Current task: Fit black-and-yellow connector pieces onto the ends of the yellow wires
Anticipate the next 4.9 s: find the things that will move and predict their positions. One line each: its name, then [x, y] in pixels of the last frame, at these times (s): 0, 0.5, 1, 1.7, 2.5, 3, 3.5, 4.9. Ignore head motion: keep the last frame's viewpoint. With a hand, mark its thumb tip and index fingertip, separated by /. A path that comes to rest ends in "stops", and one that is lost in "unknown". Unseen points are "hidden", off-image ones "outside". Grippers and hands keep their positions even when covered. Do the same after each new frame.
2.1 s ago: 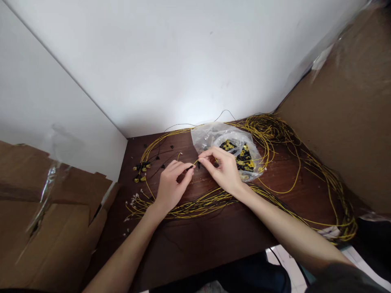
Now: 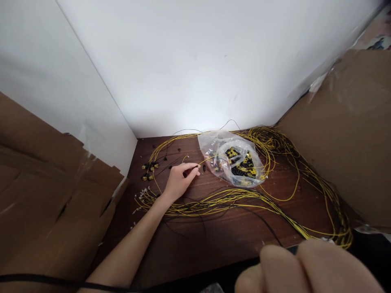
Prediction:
yellow and black wire pair: [205, 163] [205, 163] [204, 163] [196, 164] [199, 165] [203, 163] stops

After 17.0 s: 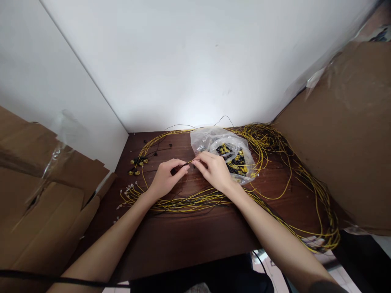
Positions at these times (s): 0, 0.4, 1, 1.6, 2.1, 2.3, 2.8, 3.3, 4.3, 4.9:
yellow and black wire pair: [191, 162] [193, 161] [192, 161] [191, 161] [193, 161] [194, 160] [193, 160] [194, 159] [197, 154] [192, 163]
black connector sleeve: [186, 164] [187, 164] [186, 164] [186, 164] [187, 164] [187, 164] [185, 163] [185, 163] [180, 157] [185, 165]
left hand: [188, 167]/[190, 172] [189, 168]/[190, 172] [189, 167]/[191, 172] [188, 167]/[191, 169] [189, 167]/[192, 171] [189, 167]/[192, 171] [187, 166]/[189, 166] [186, 166]/[190, 166] [181, 161]/[183, 162] [184, 168]/[190, 164]
right hand: [194, 162]/[193, 165] [198, 159]/[195, 162] [198, 159]/[195, 161] [195, 159]/[194, 165] [198, 154]/[196, 162] [199, 153]/[197, 162] [200, 153]/[197, 161] [204, 150]/[201, 159] [227, 135]/[220, 141] [201, 159]/[193, 158]

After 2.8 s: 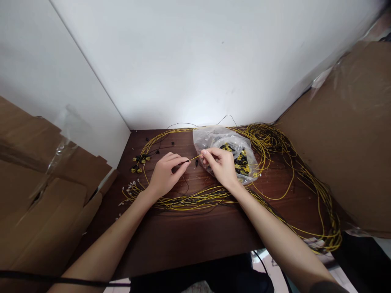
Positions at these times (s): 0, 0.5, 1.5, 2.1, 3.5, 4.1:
left hand: [189, 164]/[192, 165] [189, 164]/[192, 165] [183, 159]/[186, 160] [186, 166]/[192, 162] [188, 167]/[190, 160] [182, 161]/[187, 160]
right hand: [204, 151]/[200, 160] [207, 149]/[204, 157] [231, 134]/[224, 140] [204, 157]/[196, 156] [199, 166]/[199, 169] [198, 163]/[194, 158]

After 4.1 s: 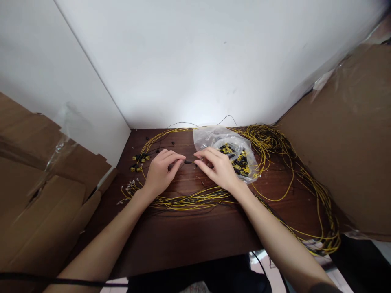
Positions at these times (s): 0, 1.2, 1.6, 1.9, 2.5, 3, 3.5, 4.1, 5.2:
left hand: [182, 161]/[187, 160] [190, 166]/[192, 159] [186, 163]/[189, 160] stops
right hand: [198, 162]/[194, 158] [195, 162]/[190, 164] [198, 162]/[196, 163] [203, 156]/[203, 159] [212, 150]/[206, 145] [203, 160]/[196, 157] [203, 165]/[193, 167] [217, 149]/[213, 147] [242, 131]/[239, 137]

